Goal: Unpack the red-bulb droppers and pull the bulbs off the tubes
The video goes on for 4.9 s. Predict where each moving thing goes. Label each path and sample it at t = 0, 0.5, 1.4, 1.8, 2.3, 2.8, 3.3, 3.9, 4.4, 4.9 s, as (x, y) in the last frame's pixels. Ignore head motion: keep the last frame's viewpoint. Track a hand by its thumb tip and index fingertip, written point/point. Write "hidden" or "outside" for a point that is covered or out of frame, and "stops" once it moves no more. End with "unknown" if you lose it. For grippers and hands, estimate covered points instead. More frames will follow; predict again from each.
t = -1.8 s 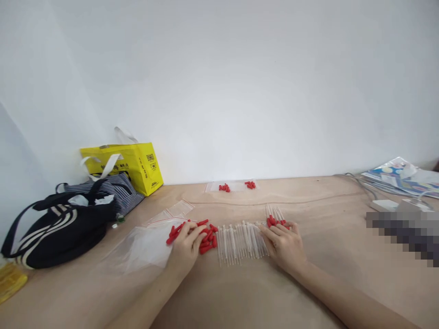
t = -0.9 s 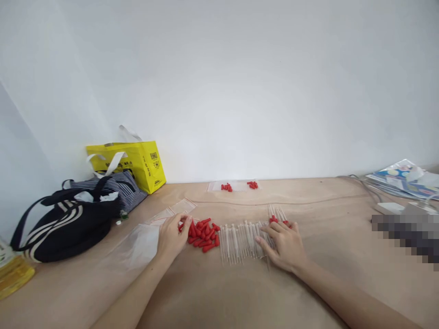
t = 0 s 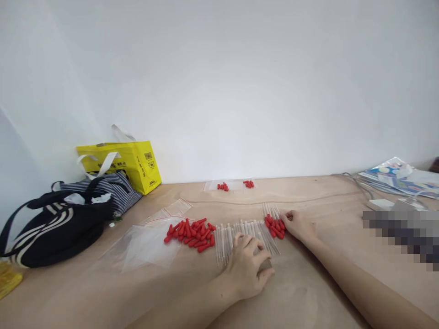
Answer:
red rubber bulb: hidden hidden (272, 225) (244, 239) (229, 247) (233, 258) (230, 259) (206, 242) (182, 225) (181, 229)
clear dropper tube: hidden (278, 213) (272, 211) (260, 235) (244, 247) (246, 258) (243, 259) (247, 239) (240, 234) hidden
left hand: (275, 274)/(272, 261) (272, 261)/(268, 259) (260, 256)/(261, 247) (242, 244)/(244, 236) (228, 248)/(229, 247) (232, 257)/(228, 259) (227, 257)/(226, 263) (205, 244)/(209, 244) (185, 225)/(187, 219) (187, 227)/(188, 225)
right hand: (282, 213)/(285, 219) (274, 214)/(282, 226) (274, 212)/(273, 216) (254, 236)/(248, 238) (249, 248)/(244, 247) (248, 257)/(245, 259) (248, 258)/(247, 261) (256, 242)/(249, 241) (242, 230)/(241, 235) (248, 247)/(250, 239)

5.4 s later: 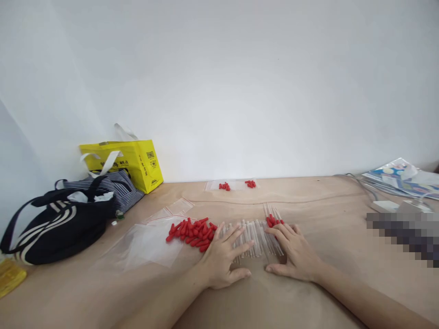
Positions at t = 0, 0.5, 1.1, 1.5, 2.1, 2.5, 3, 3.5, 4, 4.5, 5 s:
red rubber bulb: hidden hidden hidden (282, 218) (228, 240) (236, 247) (236, 252) (204, 220) (186, 218) hidden hidden
clear dropper tube: hidden hidden (277, 211) (280, 203) (245, 240) (248, 249) (248, 254) (260, 226) (244, 229) hidden hidden
left hand: (248, 275)/(255, 244) (251, 252)/(256, 238) (238, 249)/(247, 248) (235, 247)/(242, 244) (228, 242)/(232, 243) (236, 248)/(240, 245) (229, 250)/(233, 254) (199, 224)/(207, 212) (190, 220)/(188, 218) (184, 216)/(186, 214) (189, 217)/(188, 212)
right hand: (269, 269)/(265, 233) (264, 247)/(262, 226) (277, 214)/(284, 224) (277, 201)/(279, 210) (253, 240)/(251, 242) (248, 248)/(241, 247) (253, 254)/(249, 256) (260, 230)/(252, 225) (243, 232)/(242, 233) (272, 209)/(271, 212) (268, 214)/(274, 221)

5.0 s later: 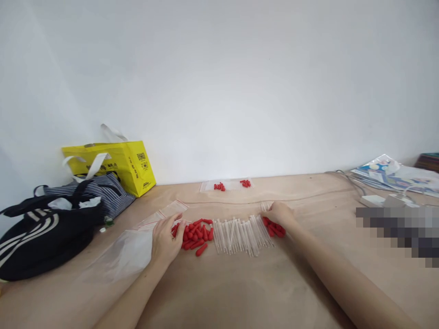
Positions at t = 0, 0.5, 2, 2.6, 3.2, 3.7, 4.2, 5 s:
red rubber bulb: hidden (266, 212) (237, 254) (212, 237) (178, 226) hidden hidden hidden
clear dropper tube: (264, 210) (263, 200) (249, 254) (261, 226) (254, 229) hidden hidden hidden
red rubber bulb: hidden hidden (288, 230) (288, 230) (288, 230) (287, 229) (272, 236) (230, 253)
clear dropper tube: hidden hidden (279, 216) (279, 216) (279, 216) (281, 215) (271, 224) (244, 253)
left hand: (183, 221)/(182, 216) (201, 230)/(203, 224) (232, 253)/(236, 257) (209, 240)/(217, 231) (186, 222)/(182, 220) (183, 221)/(182, 220) (192, 227)/(192, 227) (232, 253)/(234, 252)
right hand: (263, 214)/(269, 221) (263, 204)/(265, 213) (250, 253)/(247, 257) (267, 234)/(252, 227) (255, 230)/(250, 230) (283, 212)/(286, 212) unknown

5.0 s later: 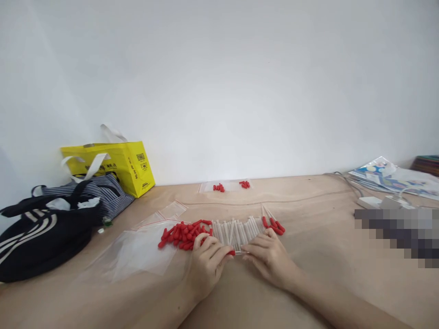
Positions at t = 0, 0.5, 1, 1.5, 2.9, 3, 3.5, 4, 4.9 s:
red rubber bulb: (230, 253) (237, 260) (236, 260) (235, 262) (206, 224) (200, 223) (196, 228) hidden hidden
clear dropper tube: (244, 253) (249, 259) (248, 260) (247, 262) (254, 227) (248, 228) (246, 234) hidden hidden
clear dropper with red bulb: hidden hidden hidden hidden hidden hidden hidden (274, 219) (260, 227)
left hand: (231, 253)/(234, 253) (230, 259)/(234, 261) (228, 262)/(232, 264) (229, 264)/(231, 266) (201, 232)/(207, 222) (196, 230)/(201, 219) (205, 229)/(200, 228) (218, 249)/(219, 247) (222, 252)/(225, 246)
right hand: (246, 254)/(241, 253) (252, 258)/(247, 262) (252, 260)/(249, 264) (253, 262)/(249, 265) (257, 232)/(245, 232) (254, 231)/(243, 231) (247, 231)/(243, 234) (273, 218)/(275, 217) (257, 222)/(261, 226)

